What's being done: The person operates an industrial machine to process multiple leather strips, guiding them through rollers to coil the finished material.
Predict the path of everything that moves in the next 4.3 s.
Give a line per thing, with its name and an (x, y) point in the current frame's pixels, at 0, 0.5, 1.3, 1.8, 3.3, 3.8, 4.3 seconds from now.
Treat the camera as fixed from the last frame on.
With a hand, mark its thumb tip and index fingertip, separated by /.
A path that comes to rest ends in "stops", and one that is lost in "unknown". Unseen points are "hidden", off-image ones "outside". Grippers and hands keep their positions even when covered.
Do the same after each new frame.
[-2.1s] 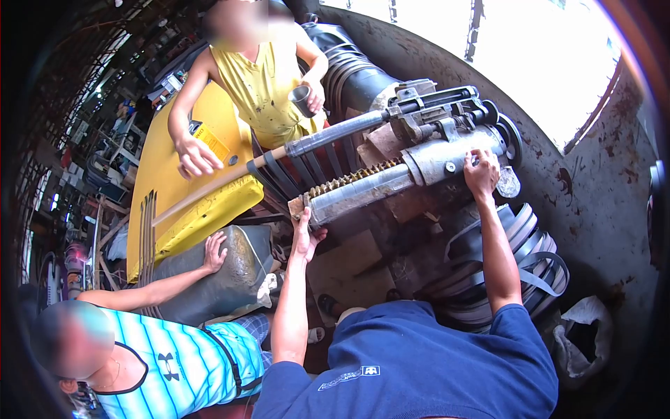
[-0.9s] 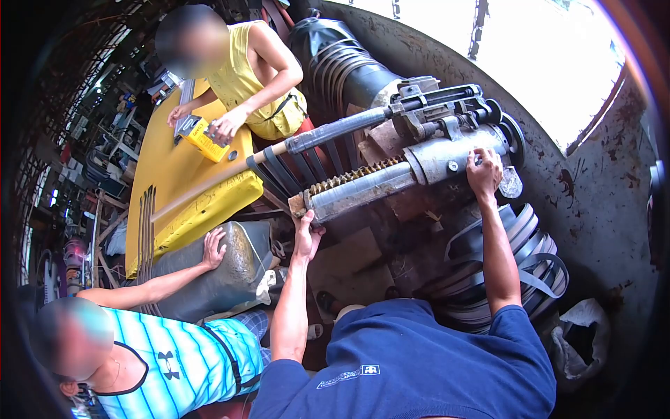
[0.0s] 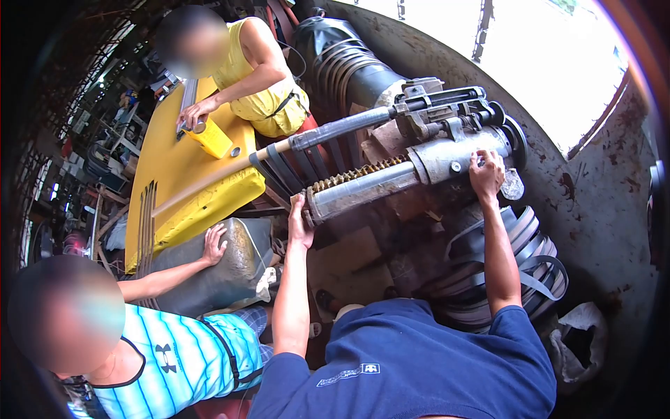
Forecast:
small wooden block: (300, 196) (295, 237) (443, 217) (475, 149) stops
left hand: (296, 196)/(309, 192) (286, 234)/(299, 231) (290, 217)/(312, 224) (302, 204)/(317, 207) (304, 212)/(310, 212) stops
right hand: (475, 155)/(478, 154) (475, 155)/(482, 149) (426, 225)/(445, 205) (463, 150)/(478, 140) (466, 151)/(482, 141) stops

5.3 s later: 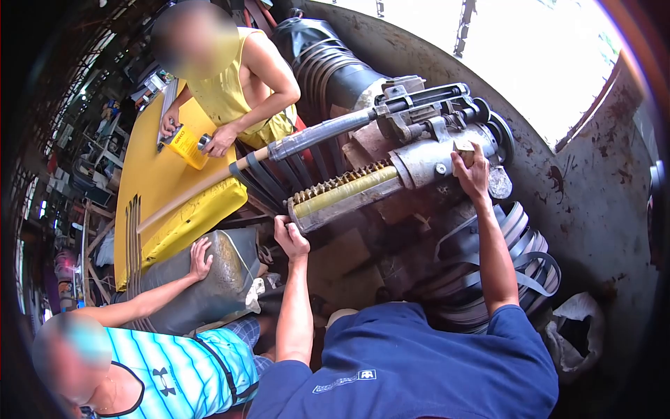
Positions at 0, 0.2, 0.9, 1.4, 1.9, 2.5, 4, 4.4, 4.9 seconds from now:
small wooden block: (463, 151) (465, 149) (466, 149) (466, 149) (466, 149) (469, 149) (342, 181) (269, 212) hidden
left hand: (292, 222)/(291, 222) (293, 222)/(291, 224) (290, 221)/(291, 226) (289, 220)/(290, 226) (288, 221)/(290, 227) (288, 219)/(289, 228) (288, 225)/(295, 221) (260, 233)/(291, 222) (320, 185)/(324, 184)
right hand: (452, 153)/(468, 142) (454, 152)/(468, 141) (454, 152)/(469, 141) (455, 151)/(469, 141) (455, 150)/(469, 140) (456, 150)/(470, 141) (346, 181)/(342, 164) (274, 221)/(267, 196) (259, 218)/(266, 213)

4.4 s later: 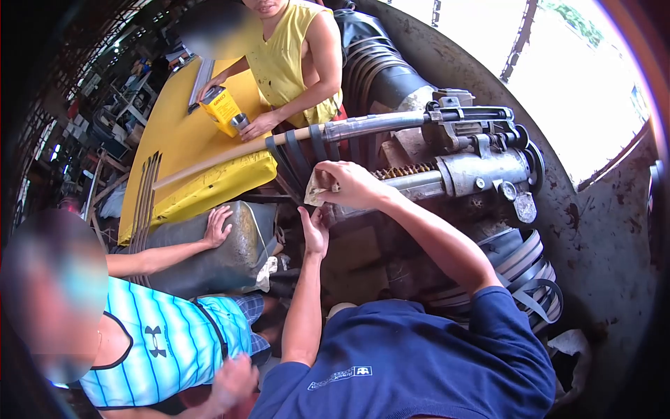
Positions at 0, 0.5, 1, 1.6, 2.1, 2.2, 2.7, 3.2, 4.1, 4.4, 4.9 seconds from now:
left hand: (297, 209)/(330, 204) (389, 169)/(391, 169) (382, 188)/(372, 186) (338, 220)/(337, 223) (464, 150)/(473, 149) (460, 133)/(471, 135) (312, 191)/(317, 187) (315, 185)/(321, 187) (321, 186)/(325, 192) stops
right hand: (323, 197)/(320, 172) (306, 192)/(313, 188) (336, 248)/(330, 221) (415, 261)/(421, 242) (454, 231)/(463, 216) (456, 229)/(465, 216) (497, 195)/(504, 187) (506, 170)/(512, 166) (501, 169)/(506, 167) stops

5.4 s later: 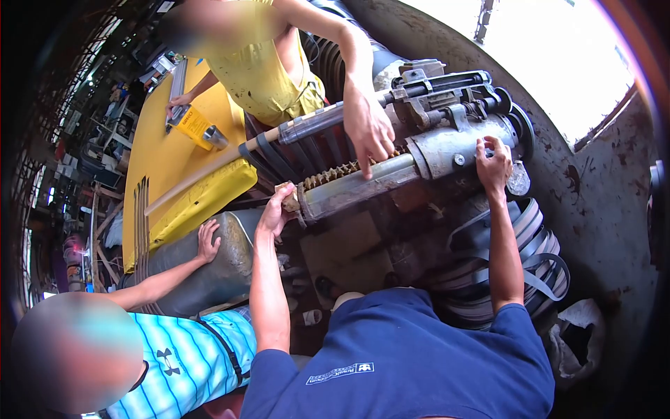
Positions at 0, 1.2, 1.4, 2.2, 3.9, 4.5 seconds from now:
left hand: (288, 185)/(296, 189) (290, 188)/(297, 191) (290, 189)/(301, 188) (292, 189)/(303, 188) (287, 189)/(301, 188) (285, 201)/(282, 187)

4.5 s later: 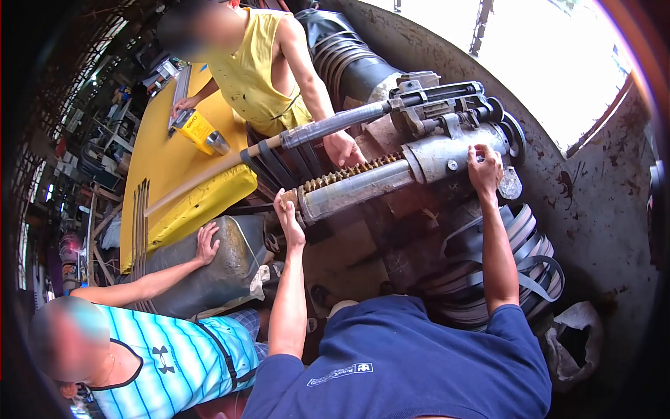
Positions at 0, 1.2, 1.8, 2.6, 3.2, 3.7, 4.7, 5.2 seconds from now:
left hand: (286, 202)/(283, 190) (311, 212)/(284, 192) (286, 196)/(296, 192) (289, 195)/(295, 191) (294, 204)/(305, 200) (293, 204)/(305, 201) (294, 205)/(317, 203) (292, 205)/(316, 204)

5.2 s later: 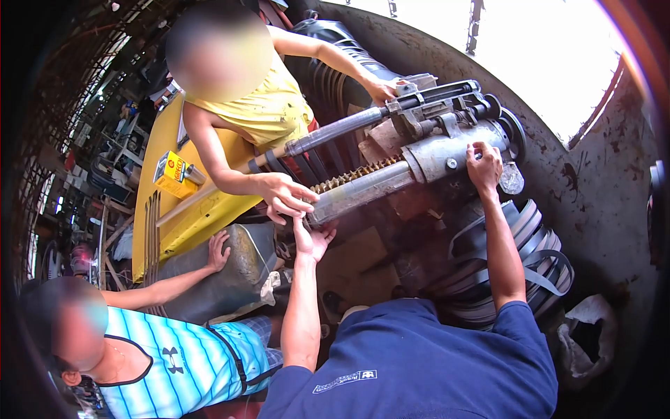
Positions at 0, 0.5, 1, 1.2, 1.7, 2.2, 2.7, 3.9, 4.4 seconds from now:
left hand: (297, 210)/(321, 208) (300, 210)/(325, 210) (300, 210)/(325, 210) (298, 209)/(319, 213) (287, 210)/(305, 208) (289, 206)/(304, 205) (294, 207)/(305, 206) (346, 225)/(324, 202) (344, 224)/(321, 202)

